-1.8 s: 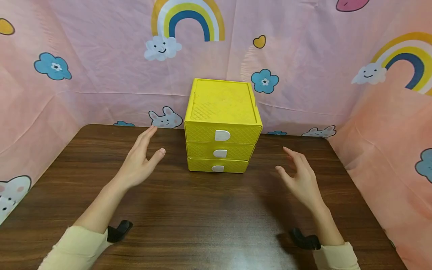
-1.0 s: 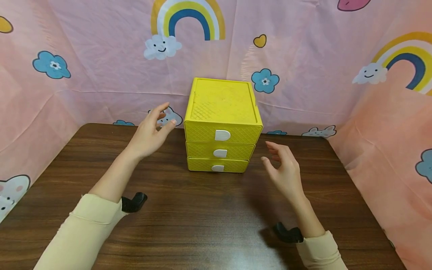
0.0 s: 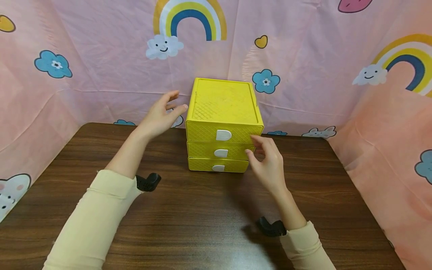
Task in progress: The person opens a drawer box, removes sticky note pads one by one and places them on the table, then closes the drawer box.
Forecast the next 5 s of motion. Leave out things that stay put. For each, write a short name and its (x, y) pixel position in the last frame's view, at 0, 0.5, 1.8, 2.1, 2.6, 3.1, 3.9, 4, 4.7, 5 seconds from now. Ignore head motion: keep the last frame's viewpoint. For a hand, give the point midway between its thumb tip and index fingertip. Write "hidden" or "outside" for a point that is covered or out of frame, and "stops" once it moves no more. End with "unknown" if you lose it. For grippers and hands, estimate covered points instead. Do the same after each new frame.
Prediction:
left hand: (176, 97) (181, 97) (188, 99) stops
right hand: (242, 143) (229, 141) (218, 133) (219, 132) (218, 133) (218, 133) (218, 138) (218, 139) (219, 144) (219, 146)

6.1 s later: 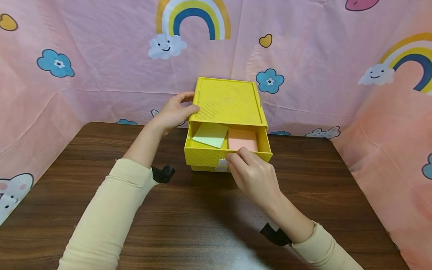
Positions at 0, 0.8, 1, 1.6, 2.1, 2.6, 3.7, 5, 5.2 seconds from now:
yellow plastic drawer with white handle: (227, 146) (227, 149) (227, 151) (228, 154) (228, 156) (227, 160) (226, 165) stops
right hand: (223, 160) (224, 169) (225, 170) (225, 177) (225, 182) (225, 189) (222, 200) (223, 207) (223, 208)

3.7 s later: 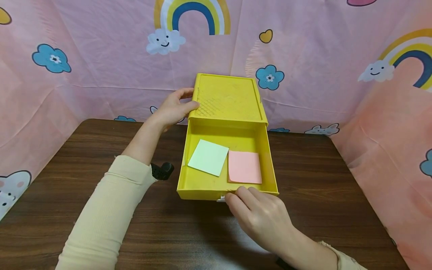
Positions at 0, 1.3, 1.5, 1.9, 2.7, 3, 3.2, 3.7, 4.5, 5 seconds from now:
right hand: (223, 197) (224, 203) (224, 204) (224, 203) (223, 203) (221, 202) (221, 201) (220, 196) (214, 182) (204, 170)

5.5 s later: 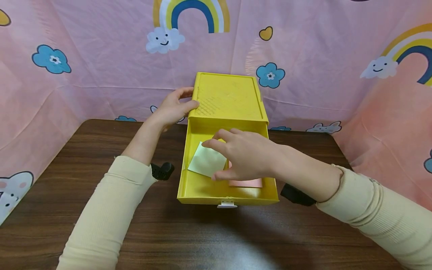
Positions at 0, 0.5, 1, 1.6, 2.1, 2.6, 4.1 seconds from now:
light green sticky note pad: (208, 160) (208, 160) (208, 160) (208, 160) (203, 161) (204, 162) (215, 152)
right hand: (202, 161) (198, 157) (193, 162) (193, 166) (195, 167) (196, 169) (207, 159)

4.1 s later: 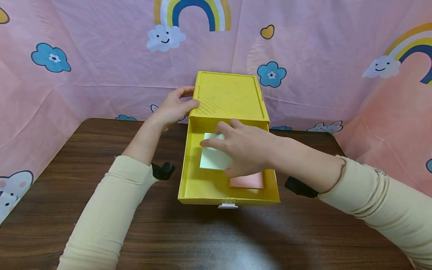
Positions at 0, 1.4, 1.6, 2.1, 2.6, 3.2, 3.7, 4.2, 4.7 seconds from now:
light green sticky note pad: (217, 151) (261, 135) (266, 135) (277, 136) (283, 134) (287, 134) (282, 143) (279, 153) (278, 160)
right hand: (208, 159) (249, 144) (255, 142) (265, 141) (272, 140) (276, 139) (272, 145) (268, 155) (265, 159)

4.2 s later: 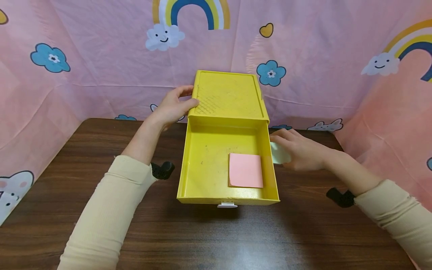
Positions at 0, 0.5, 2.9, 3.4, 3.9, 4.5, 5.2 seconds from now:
right hand: (267, 153) (265, 158) (256, 179) (257, 179) (257, 179) (256, 177) (265, 163)

